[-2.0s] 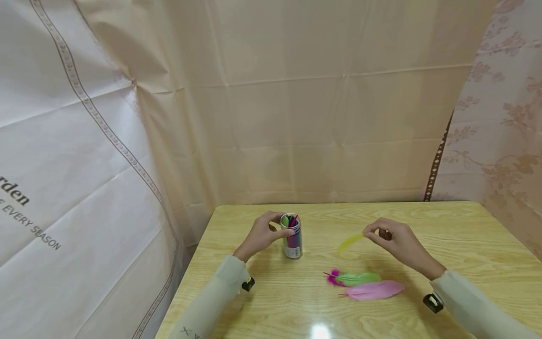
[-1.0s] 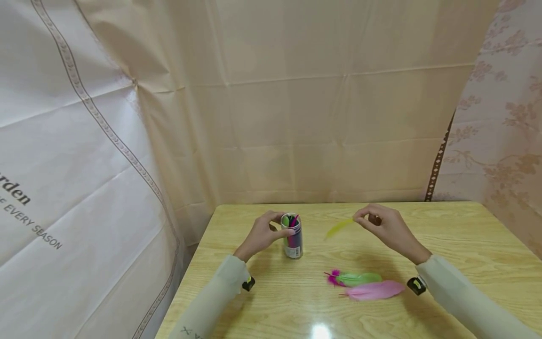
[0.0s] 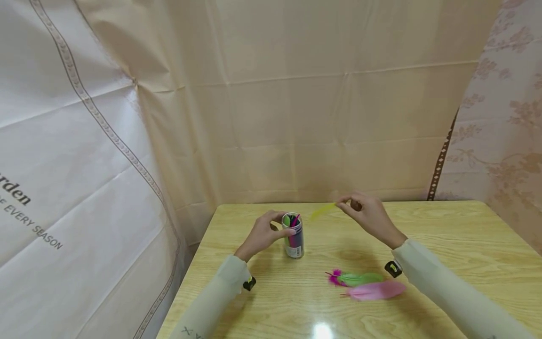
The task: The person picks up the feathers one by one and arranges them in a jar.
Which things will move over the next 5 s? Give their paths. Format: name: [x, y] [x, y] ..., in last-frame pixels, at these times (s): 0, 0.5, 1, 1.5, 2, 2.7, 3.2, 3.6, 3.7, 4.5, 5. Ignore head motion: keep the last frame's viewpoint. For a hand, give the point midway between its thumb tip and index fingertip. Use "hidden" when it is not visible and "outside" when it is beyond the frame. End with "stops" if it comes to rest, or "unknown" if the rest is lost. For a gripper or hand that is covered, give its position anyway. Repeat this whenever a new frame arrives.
yellow feather: [323, 211] [312, 209] [303, 213] [297, 220] [293, 224] hidden hidden hidden hidden hidden hidden
right hand: [338, 205] [327, 203] [317, 207] [303, 216] [295, 220] [295, 219] [292, 218] [293, 217] [292, 218] [314, 218] [342, 234]

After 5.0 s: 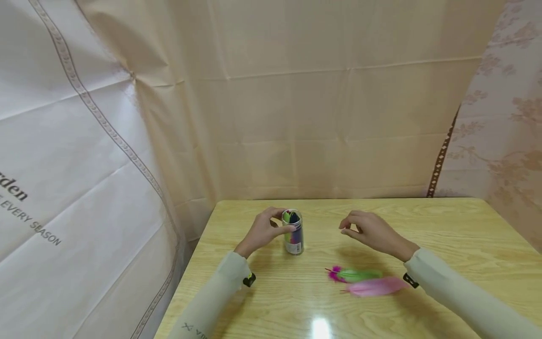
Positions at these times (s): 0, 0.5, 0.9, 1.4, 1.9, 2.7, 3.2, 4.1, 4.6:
light pink feather: [375, 287] [375, 287] [375, 287] [375, 287] [375, 289] [373, 283] [369, 270] [362, 252] [355, 240]
right hand: [342, 231] [362, 250] [373, 262] [383, 277] [388, 287] [393, 277] [391, 266] [384, 250] [379, 238]

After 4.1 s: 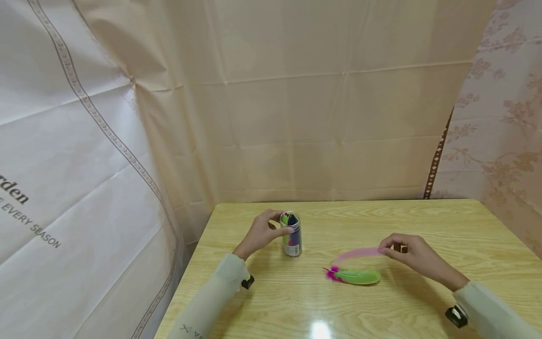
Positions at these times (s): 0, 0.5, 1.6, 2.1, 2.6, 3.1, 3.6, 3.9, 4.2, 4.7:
light pink feather: [359, 252] [353, 240] [335, 216] [326, 211] [317, 207] [309, 208] [299, 216] [293, 222] stops
right hand: [381, 250] [376, 239] [357, 214] [347, 208] [337, 204] [324, 203] [304, 210] [296, 216] stops

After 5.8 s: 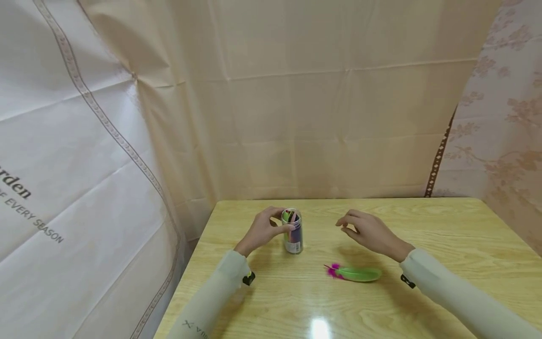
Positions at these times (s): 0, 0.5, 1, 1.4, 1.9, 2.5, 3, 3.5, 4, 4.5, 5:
light green feather: [359, 274] [359, 274] [359, 274] [358, 274] [359, 274] [361, 269] [363, 264] [363, 261] [360, 256] [356, 245] [351, 235]
magenta feather: [335, 271] [335, 271] [335, 271] [335, 271] [335, 271] [348, 277] [351, 278] stops
right hand: [341, 229] [354, 247] [365, 263] [367, 271] [369, 271] [372, 265] [374, 260] [376, 255] [374, 250] [371, 241] [368, 232]

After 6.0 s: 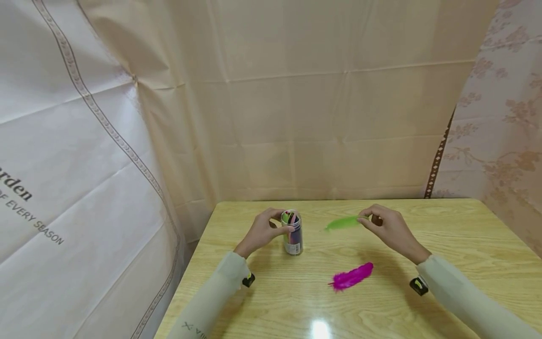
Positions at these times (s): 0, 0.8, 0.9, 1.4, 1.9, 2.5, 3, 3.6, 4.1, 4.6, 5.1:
light green feather: [343, 223] [331, 212] [328, 211] [316, 207] [305, 208] [305, 205] [310, 203] [297, 216] [289, 218] [293, 213] [293, 229]
right hand: [359, 220] [347, 209] [345, 208] [332, 204] [319, 206] [321, 201] [323, 198] [306, 209] [294, 215] [298, 202] [297, 213]

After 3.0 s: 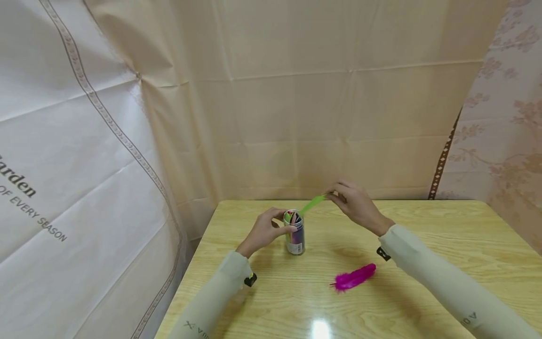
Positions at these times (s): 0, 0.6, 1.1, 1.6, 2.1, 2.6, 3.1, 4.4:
light green feather: [313, 203] [299, 216] [292, 217] [296, 213] [295, 228] [295, 234] stops
right hand: [326, 198] [309, 209] [297, 215] [301, 202] [299, 213] [301, 214] [318, 216] [357, 246]

